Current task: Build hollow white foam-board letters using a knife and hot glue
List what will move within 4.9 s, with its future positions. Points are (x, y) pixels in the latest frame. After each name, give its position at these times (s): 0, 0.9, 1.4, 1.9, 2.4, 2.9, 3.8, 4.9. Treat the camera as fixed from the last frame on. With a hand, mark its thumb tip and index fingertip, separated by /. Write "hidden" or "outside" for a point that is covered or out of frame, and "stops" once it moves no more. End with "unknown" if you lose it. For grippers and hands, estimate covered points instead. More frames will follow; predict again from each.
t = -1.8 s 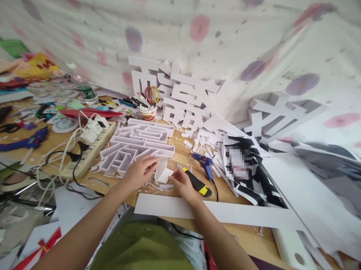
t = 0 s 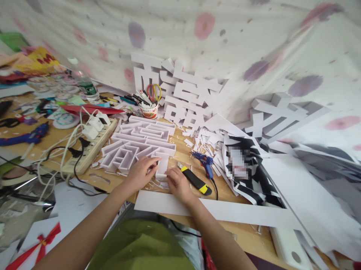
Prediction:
right hand: (168, 178)/(163, 177) (168, 178)/(163, 178) (167, 179)/(164, 179) (167, 178)/(164, 181) (167, 178)/(164, 181) (167, 177)/(164, 181) (163, 179)/(164, 176) (184, 177)/(182, 181)

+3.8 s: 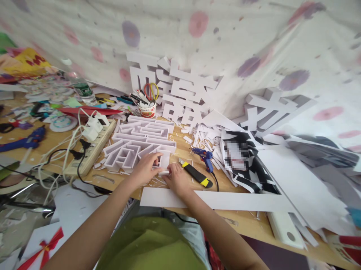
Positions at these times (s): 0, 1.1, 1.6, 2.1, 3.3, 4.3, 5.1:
small white foam-board piece: (164, 173) (164, 173) (164, 173) (164, 173) (164, 173) (177, 160) (179, 156)
hollow white foam-board character: (140, 144) (140, 144) (140, 144) (140, 144) (140, 144) (145, 143) (146, 136)
small blue hot glue gun: (205, 156) (205, 156) (205, 156) (205, 156) (205, 156) (211, 152) (212, 153)
left hand: (162, 168)/(164, 156) (161, 165)/(161, 156) (160, 153)/(157, 149) (163, 153)/(165, 146) (157, 153)/(165, 147) (164, 147)/(171, 139) (166, 142)/(169, 134)
right hand: (166, 175)/(166, 172) (186, 172)/(184, 176) (184, 175)/(183, 176) (188, 166)/(187, 169) (212, 167)/(217, 166) (209, 154)/(215, 149) (192, 166)/(193, 160)

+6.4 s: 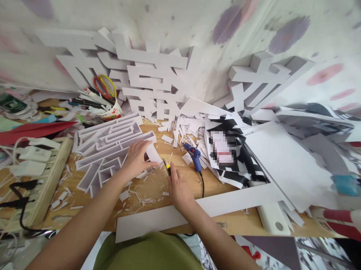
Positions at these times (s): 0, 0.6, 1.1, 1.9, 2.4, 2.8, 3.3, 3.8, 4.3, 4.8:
black and yellow utility knife: (171, 177) (171, 176) (171, 176) (171, 177) (171, 175) (171, 176) (175, 178) (180, 177) (183, 178) (183, 178)
left hand: (157, 162)/(153, 143) (157, 162)/(153, 143) (157, 162)/(153, 143) (157, 162)/(154, 144) (157, 162)/(154, 144) (157, 162)/(153, 144) (157, 162)/(153, 145) (148, 154)/(149, 145) (159, 168)/(156, 165) (158, 165)/(156, 168)
right hand: (170, 178)/(170, 163) (171, 180)/(167, 165) (169, 178)/(170, 164) (169, 178)/(170, 163) (171, 180)/(166, 167) (172, 180)/(169, 168) (173, 179)/(174, 164) (175, 174)/(175, 167) (172, 172)/(171, 174) (171, 173)/(168, 173)

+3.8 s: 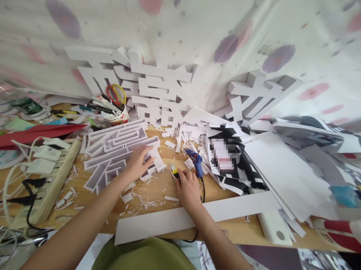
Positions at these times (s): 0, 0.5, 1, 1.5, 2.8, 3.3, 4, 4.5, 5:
small white foam-board piece: (162, 170) (162, 168) (162, 167) (159, 172) (151, 184) (151, 184) (151, 184) (151, 184) (159, 179)
hollow white foam-board character: (122, 154) (121, 156) (122, 156) (119, 157) (109, 165) (104, 165) (104, 165) (111, 163) (118, 161)
long white foam-board strip: (199, 214) (199, 214) (199, 214) (199, 214) (198, 211) (195, 219) (185, 209) (186, 213) (193, 210)
left hand: (153, 157)/(153, 149) (162, 171)/(159, 169) (162, 168)/(160, 171) (157, 171)/(155, 175) (137, 173)/(140, 169) (130, 153)/(133, 149) (149, 151)/(152, 149) (147, 161)/(152, 159) unknown
right hand: (177, 179)/(177, 172) (175, 176)/(173, 179) (174, 177)/(170, 177) (178, 178)/(177, 180) (168, 227)/(164, 206) (159, 196)/(159, 177) (177, 196)/(171, 181) (177, 194)/(173, 184) (183, 192)/(180, 189)

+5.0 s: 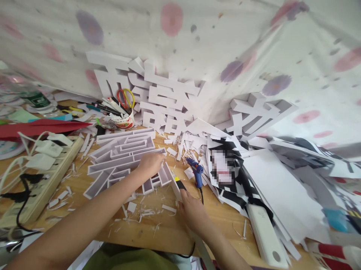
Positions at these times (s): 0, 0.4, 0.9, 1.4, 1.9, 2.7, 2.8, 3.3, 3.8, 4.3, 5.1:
small white foam-board piece: (159, 186) (167, 182) stops

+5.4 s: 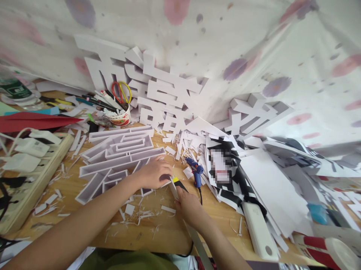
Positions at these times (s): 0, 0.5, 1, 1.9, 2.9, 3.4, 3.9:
black and yellow utility knife: (183, 190) (183, 190) (183, 190) hidden (183, 194) (192, 194) (190, 193)
long white foam-board strip: (190, 226) (189, 226) (190, 227) (207, 231) (209, 118) (196, 139) (207, 133)
left hand: (169, 180)/(173, 180) (170, 179)/(173, 180) (169, 179)/(172, 181) (172, 182)/(185, 168) (160, 171)/(151, 161) (164, 177)/(156, 166) (165, 183)/(158, 168)
right hand: (179, 201)/(176, 195) (178, 200)/(175, 195) (179, 199)/(176, 195) (189, 204)/(185, 199) (181, 199)/(181, 184) (191, 201)/(187, 184) (182, 189)/(176, 181)

